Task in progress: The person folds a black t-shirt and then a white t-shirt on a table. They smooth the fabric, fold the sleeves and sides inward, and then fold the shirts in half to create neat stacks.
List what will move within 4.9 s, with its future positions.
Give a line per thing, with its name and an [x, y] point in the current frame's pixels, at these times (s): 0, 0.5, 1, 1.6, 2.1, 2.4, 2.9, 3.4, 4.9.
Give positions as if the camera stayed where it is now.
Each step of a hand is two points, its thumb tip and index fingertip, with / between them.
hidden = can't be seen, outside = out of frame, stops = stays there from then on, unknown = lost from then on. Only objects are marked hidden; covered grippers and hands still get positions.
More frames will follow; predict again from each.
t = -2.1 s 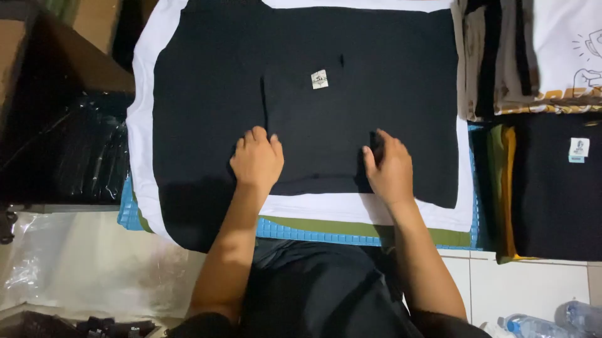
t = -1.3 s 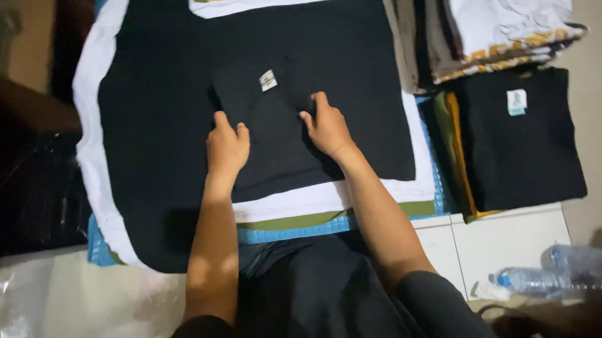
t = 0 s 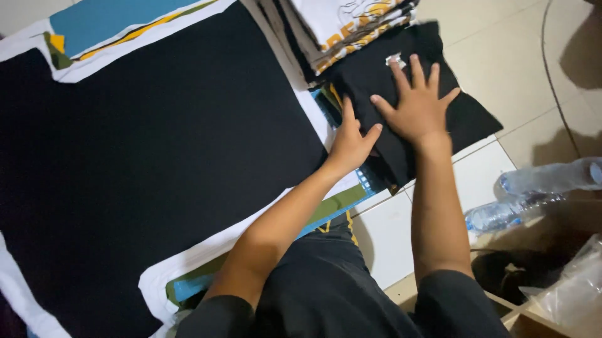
black t-shirt with neck label and hem patch: [150, 150] [150, 150] [150, 150] [160, 163] [143, 146] [174, 112] [164, 123] [166, 120] [136, 116]
left hand: [378, 126]/[347, 93] [283, 193]/[278, 176] [226, 211]/[229, 213] [110, 320]/[88, 300] outside unknown
right hand: [373, 96]/[392, 60] [367, 98]/[391, 62] [252, 192]/[233, 180] [331, 167]/[295, 154] [304, 107]/[300, 105] [277, 48]/[288, 49] [162, 105]/[142, 81] [39, 152]/[15, 145] [289, 72]/[285, 62]

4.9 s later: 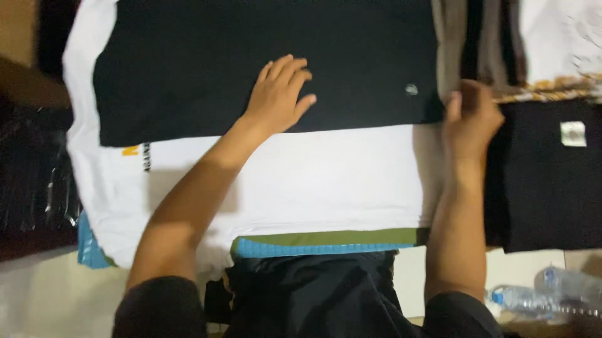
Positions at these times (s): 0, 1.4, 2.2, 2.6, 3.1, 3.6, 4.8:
black t-shirt with neck label and hem patch: [268, 61] [275, 68] [279, 66] [279, 70] stops
left hand: [312, 98]/[308, 78] [333, 139]/[336, 129] [241, 139]/[239, 126] [200, 140]/[196, 143] [195, 145]/[153, 121] [295, 112]/[292, 78] [155, 43]/[124, 15]
right hand: [455, 93]/[459, 83] [437, 116]/[457, 89] [439, 116]/[454, 94] [442, 116]/[456, 95] [353, 123]/[363, 89] [343, 101]/[355, 67] [182, 47]/[196, 18]

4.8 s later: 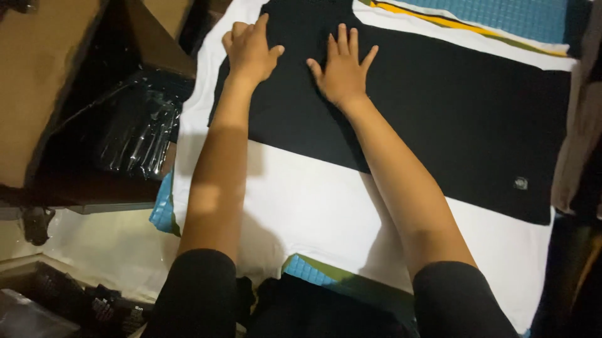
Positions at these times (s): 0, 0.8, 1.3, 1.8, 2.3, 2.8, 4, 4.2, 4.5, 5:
black t-shirt with neck label and hem patch: [395, 108] [381, 109] [383, 105] [383, 105] [379, 102] [383, 107] [383, 129] [379, 127] [372, 125] [370, 127]
left hand: [281, 46]/[266, 16] [234, 81]/[238, 86] [245, 69]/[253, 62] [312, 99]/[314, 69] [386, 44]/[398, 30] unknown
right hand: [309, 59]/[330, 36] [301, 105]/[295, 104] [303, 91]/[290, 91] [372, 89]/[385, 56] [525, 77]/[543, 65] [569, 93]/[575, 73] [356, 78]/[372, 59] [330, 43]/[355, 35] [337, 37]/[344, 28] [332, 28]/[335, 16]

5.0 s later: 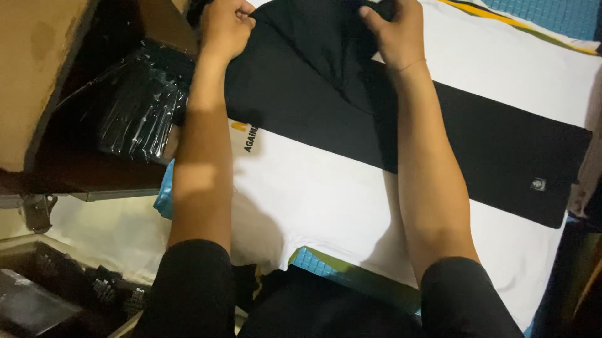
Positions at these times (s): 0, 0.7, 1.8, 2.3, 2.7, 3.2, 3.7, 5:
black t-shirt with neck label and hem patch: [390, 122] [404, 123] [397, 121] [397, 121] [397, 121] [403, 125] [405, 132] [407, 123]
left hand: [249, 20]/[254, 21] [242, 15]/[259, 16] [378, 119]/[391, 106] [399, 109]/[402, 73] [305, 75]/[295, 39] [248, 126]/[270, 124] [246, 127]/[247, 129] [340, 95]/[343, 61]
right hand: [362, 13]/outside [290, 147]/[284, 141] [524, 175]/[550, 139] [482, 126]/[512, 97] [535, 131]/[575, 114] [426, 142]/[434, 107] [321, 139]/[308, 129] [359, 93]/[378, 60]

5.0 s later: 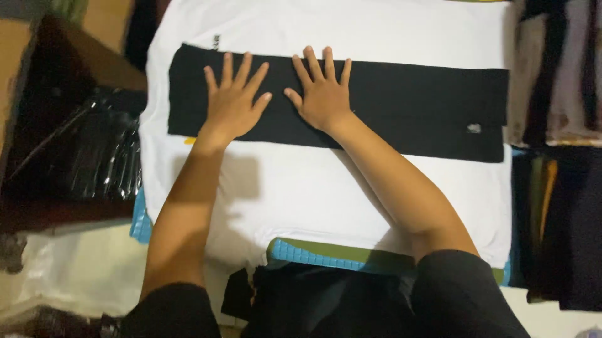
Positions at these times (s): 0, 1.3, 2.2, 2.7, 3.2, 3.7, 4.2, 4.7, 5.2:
black t-shirt with neck label and hem patch: [339, 103] [343, 105] [309, 104] [288, 101] [279, 101] stops
left hand: [270, 93]/[266, 63] [496, 81]/[501, 72] [361, 110]/[372, 99] [332, 95]/[334, 78] [304, 100]/[305, 89] [357, 110]/[356, 75] [355, 114]/[358, 78] [334, 104]/[321, 68] [306, 106]/[300, 80]
right hand: [286, 87]/[297, 54] [524, 95]/[551, 74] [424, 95]/[428, 77] [387, 79]/[382, 63] [407, 76]/[407, 62] [387, 60]/[387, 40] [396, 60]/[387, 33] [349, 97]/[376, 67] [377, 101]/[394, 94]

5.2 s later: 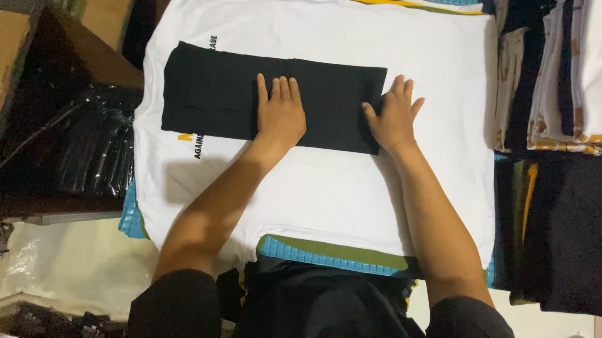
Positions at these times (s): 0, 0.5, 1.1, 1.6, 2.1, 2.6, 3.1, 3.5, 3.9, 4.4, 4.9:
black t-shirt with neck label and hem patch: [275, 100] [382, 110] [321, 102] [315, 105] [320, 108] [317, 104] [322, 90] [317, 108] [320, 101] [323, 104] [407, 151]
left hand: [298, 105]/[292, 80] [352, 137]/[362, 121] [295, 76]/[305, 68] [270, 91]/[264, 80] [320, 98]/[304, 66] [328, 139]/[321, 119] [239, 72]/[286, 49] [291, 95]/[272, 83] [295, 90]/[278, 61] [288, 103]/[272, 93] [370, 153]/[365, 125]
right hand: [366, 104]/[383, 98] [486, 90]/[503, 93] [320, 86]/[327, 86] [359, 88]/[364, 69] [327, 93]/[348, 65] [345, 105]/[372, 84] [316, 122]/[320, 125] [334, 119]/[341, 110] [349, 94]/[362, 73] [355, 99]/[367, 98] [429, 150]/[447, 115]

